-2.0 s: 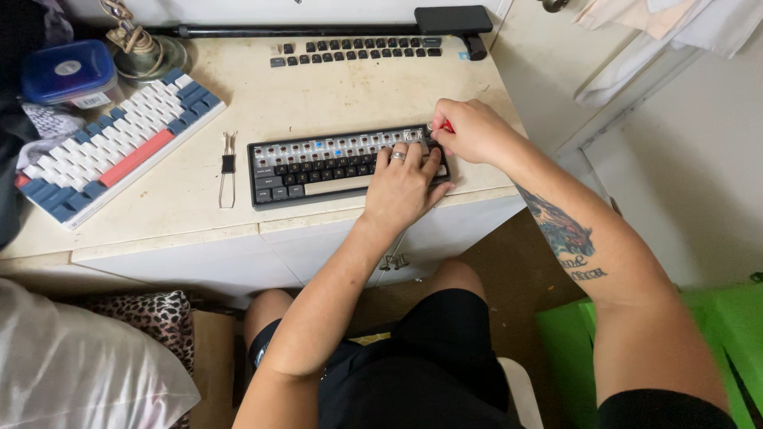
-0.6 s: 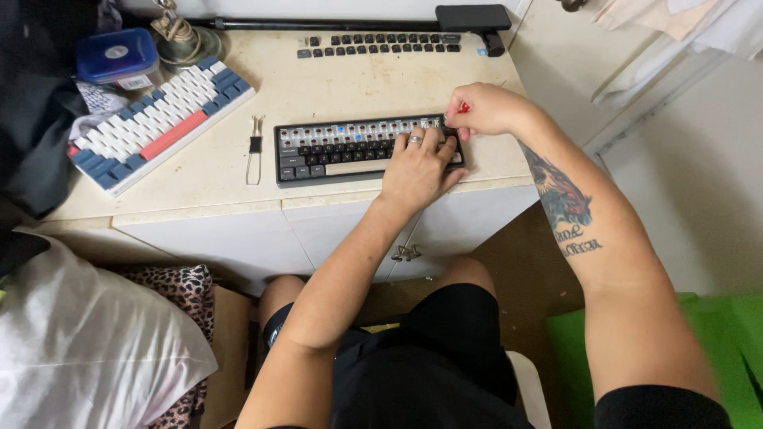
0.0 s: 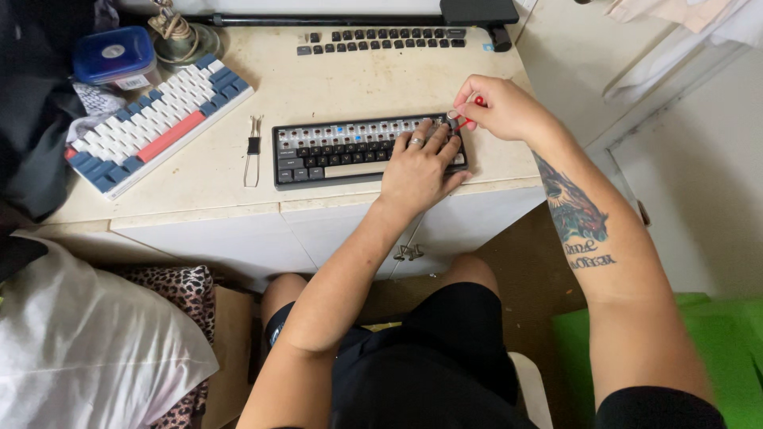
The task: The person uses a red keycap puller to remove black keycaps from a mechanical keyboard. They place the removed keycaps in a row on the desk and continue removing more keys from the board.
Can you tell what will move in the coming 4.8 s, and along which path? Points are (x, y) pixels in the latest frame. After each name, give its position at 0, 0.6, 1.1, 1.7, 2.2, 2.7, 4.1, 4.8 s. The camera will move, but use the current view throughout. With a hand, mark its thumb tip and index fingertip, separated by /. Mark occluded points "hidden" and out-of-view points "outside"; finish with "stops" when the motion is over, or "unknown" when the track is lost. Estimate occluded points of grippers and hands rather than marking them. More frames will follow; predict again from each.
red keycap puller: (471, 108) (444, 112) (417, 122) (408, 134) (414, 130) stops
dark gray keycap: (453, 116) (422, 118) (400, 121) hidden hidden (441, 96) (488, 48) (474, 40)
left hand: (467, 176)/(453, 138) (426, 129)/(411, 113) (400, 127)/(393, 118) (393, 133)/(385, 127) (407, 123)/(404, 114) (435, 124)/(418, 93) (455, 113)/(441, 103) (403, 110)/(398, 81)
right hand: (461, 109)/(460, 109) (431, 117)/(434, 109) (415, 123)/(416, 120) (416, 125)/(415, 122) (419, 125)/(418, 115) (444, 103)/(445, 93) (496, 46)/(491, 47) (431, 106)/(427, 100)

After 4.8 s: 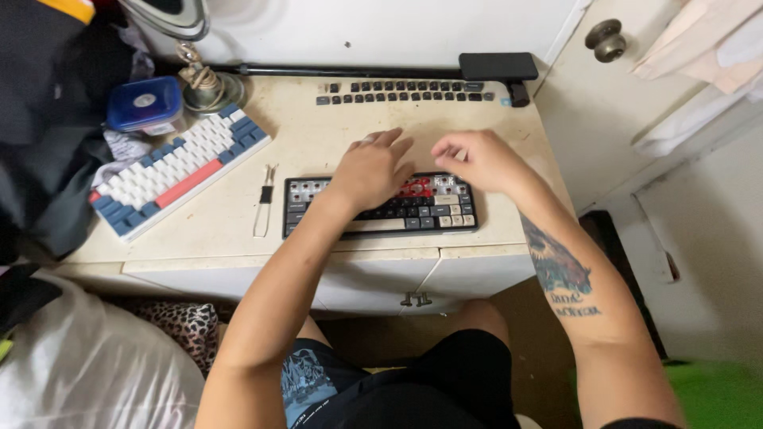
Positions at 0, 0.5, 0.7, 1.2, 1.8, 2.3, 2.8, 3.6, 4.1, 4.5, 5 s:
black mechanical keyboard: (380, 205) (380, 205) (380, 205) (401, 206) (424, 202) stops
red keycap puller: (416, 187) (409, 193) (415, 191) (405, 198) (383, 207) (366, 212) (360, 210) (355, 204) (351, 206) (343, 199) (342, 196)
left hand: (410, 169)/(407, 139) (345, 243)/(315, 197) (344, 251)/(310, 200) (365, 244)/(336, 199) (360, 231)/(346, 206) (360, 236)/(342, 201) (359, 237)/(339, 201) (360, 231)/(344, 212) (360, 236)/(348, 218) stops
right hand: (438, 166)/(435, 158) (415, 198)/(409, 184) (419, 199)/(410, 182) (405, 201)/(405, 192) (382, 212)/(378, 200) (373, 212)/(365, 202) (365, 217)/(362, 208) (368, 203)/(361, 198) (360, 202)/(358, 195) (349, 193)/(350, 190) (347, 188)/(346, 186)

